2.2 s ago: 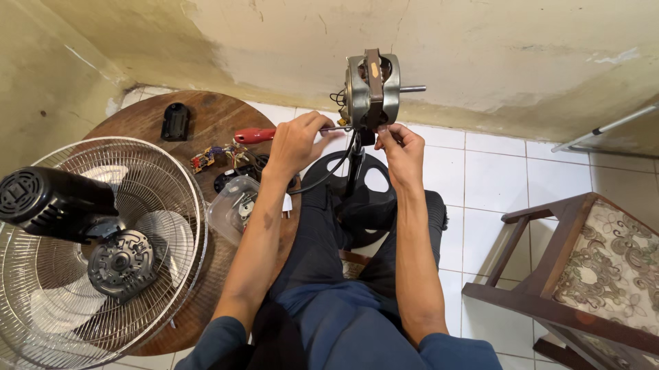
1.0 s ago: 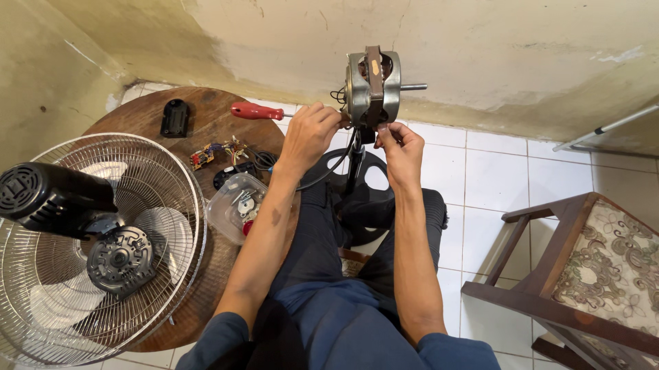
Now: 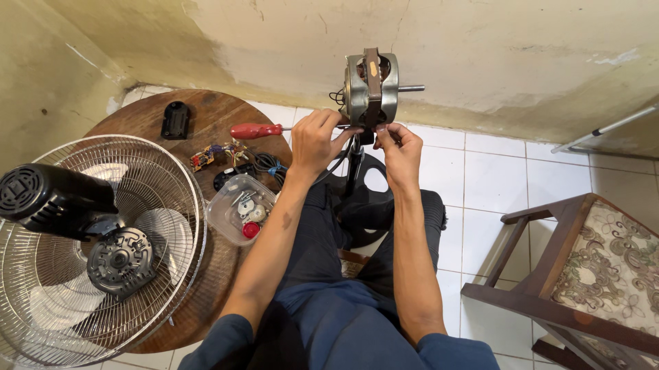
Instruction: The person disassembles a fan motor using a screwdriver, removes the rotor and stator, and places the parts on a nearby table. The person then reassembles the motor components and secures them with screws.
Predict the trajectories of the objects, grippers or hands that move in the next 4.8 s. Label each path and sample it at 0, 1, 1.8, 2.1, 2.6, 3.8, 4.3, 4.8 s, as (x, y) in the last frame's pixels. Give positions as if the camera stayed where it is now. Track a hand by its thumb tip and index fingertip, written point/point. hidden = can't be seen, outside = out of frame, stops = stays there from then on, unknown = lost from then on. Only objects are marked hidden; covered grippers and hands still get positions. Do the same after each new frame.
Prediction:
red-handled screwdriver: (276, 129) (275, 139) (272, 142) (269, 145) (265, 149) (281, 158) stops
left hand: (360, 129)/(343, 122) (356, 130)/(343, 127) (354, 130)/(338, 129) (352, 132)/(335, 130) (348, 134)/(333, 134) (348, 137)/(349, 128) stops
right hand: (378, 129)/(375, 129) (381, 128)/(377, 128) (381, 131)/(377, 132) (373, 135)/(368, 133) (367, 131)/(363, 128) stops

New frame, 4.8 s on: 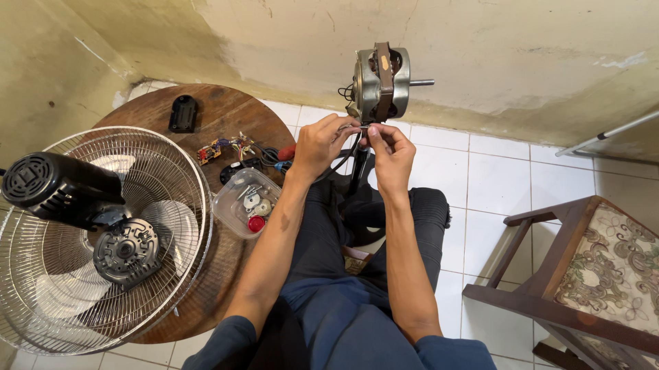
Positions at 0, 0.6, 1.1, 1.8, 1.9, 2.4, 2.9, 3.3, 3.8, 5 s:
red-handled screwdriver: (291, 151) (293, 153) (293, 153) (292, 153) (291, 154) (277, 162) (272, 149) (227, 169) (211, 193) (303, 158)
long metal screw: (360, 126) (361, 128) (361, 128) (358, 127) (358, 127) (351, 137) (299, 145) (250, 168) (236, 191) hidden
left hand: (355, 130)/(355, 122) (358, 131)/(356, 124) (358, 131)/(356, 124) (355, 130)/(354, 121) (355, 130)/(354, 121) (347, 138)/(345, 131) (295, 149)/(291, 141) (251, 168)/(247, 162) (234, 193)/(230, 192) (322, 129)/(334, 128)
right hand: (372, 130)/(370, 126) (371, 131)/(369, 127) (371, 129)/(368, 126) (365, 136)/(365, 137) (368, 138)/(369, 129) (370, 127)/(360, 144) (314, 140)/(313, 145) (258, 168)/(259, 160) (240, 190)/(240, 184) (305, 187)/(303, 172)

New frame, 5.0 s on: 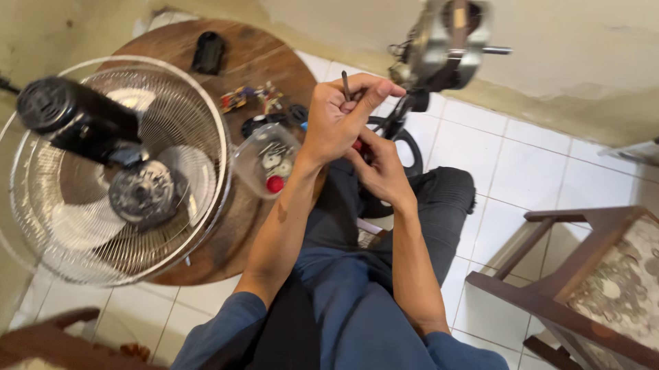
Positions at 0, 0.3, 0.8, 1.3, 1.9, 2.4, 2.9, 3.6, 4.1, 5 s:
red-handled screwdriver: (352, 118) (466, 111) (523, 34) (468, 49) (488, 41) (487, 47) (491, 39) (497, 50) (509, 47) (503, 53)
metal fan motor: (448, 45) (438, 41) (434, 50) (437, 54) (433, 57) (433, 60) (433, 56) (438, 62) (445, 58) (443, 56)
left hand: (388, 86)/(398, 88) (449, 64)/(431, 6) (451, 40)/outside (436, 28)/(462, 0) (433, 31)/(463, 4) (434, 32)/(462, 11) (434, 28)/(456, 3) (443, 40)/(455, 14) (448, 35)/(460, 11) (444, 31)/(450, 10)
right hand: (344, 150)/(344, 134) (428, 119)/(432, 112) (470, 72)/(524, 34) (409, 84)/(493, 37) (407, 84)/(487, 40) (404, 83)/(491, 52) (408, 87)/(489, 37) (413, 93)/(497, 49) (418, 93)/(500, 43) (416, 85)/(500, 49)

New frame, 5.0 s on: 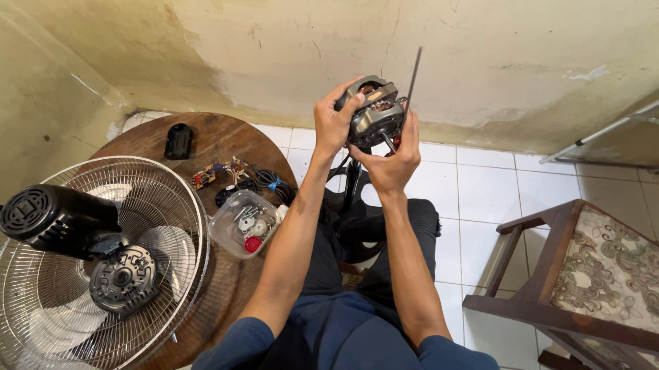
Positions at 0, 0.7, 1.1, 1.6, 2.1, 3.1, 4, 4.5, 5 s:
red-handled screwdriver: (407, 105) (404, 97) (404, 91) (412, 128) (406, 110) (393, 168) (406, 135) (393, 161) (368, 181)
left hand: (360, 95)/(362, 79) (360, 95)/(357, 79) (364, 112)/(353, 83) (363, 137)/(339, 91) (349, 128)/(337, 78) (373, 156)/(346, 131) (348, 146)/(351, 135) (358, 157)/(357, 147) (364, 146)/(365, 142)
right hand: (349, 140)/(402, 103) (351, 142)/(399, 92) (366, 147)/(390, 78) (391, 137)/(408, 107) (380, 126)/(393, 101) (375, 170)/(376, 165) (385, 130)/(392, 115) (395, 160)/(383, 160) (370, 173)/(361, 174)

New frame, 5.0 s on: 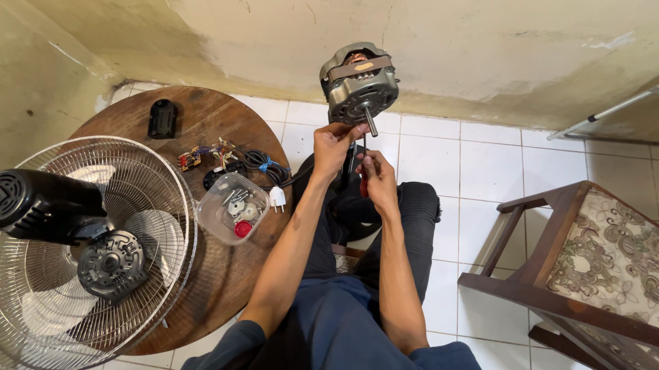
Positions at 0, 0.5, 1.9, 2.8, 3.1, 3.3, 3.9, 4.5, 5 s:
red-handled screwdriver: (364, 164) (362, 164) (351, 156) stops
right hand: (366, 156)/(357, 157) (364, 157)/(356, 157) (354, 147)/(346, 146) (355, 147)/(347, 147) stops

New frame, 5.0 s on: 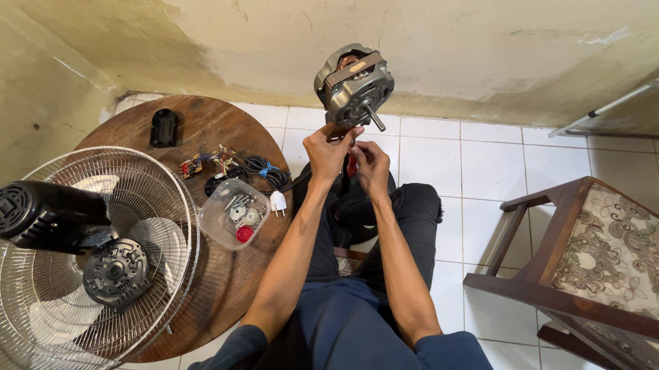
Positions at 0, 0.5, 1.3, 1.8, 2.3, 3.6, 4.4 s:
right hand: (354, 148)/(351, 148) (352, 160)/(355, 149) (344, 166)/(351, 160) (354, 151)/(354, 144) (348, 161)/(356, 144) (348, 161)/(355, 147) (374, 135)/(372, 127)

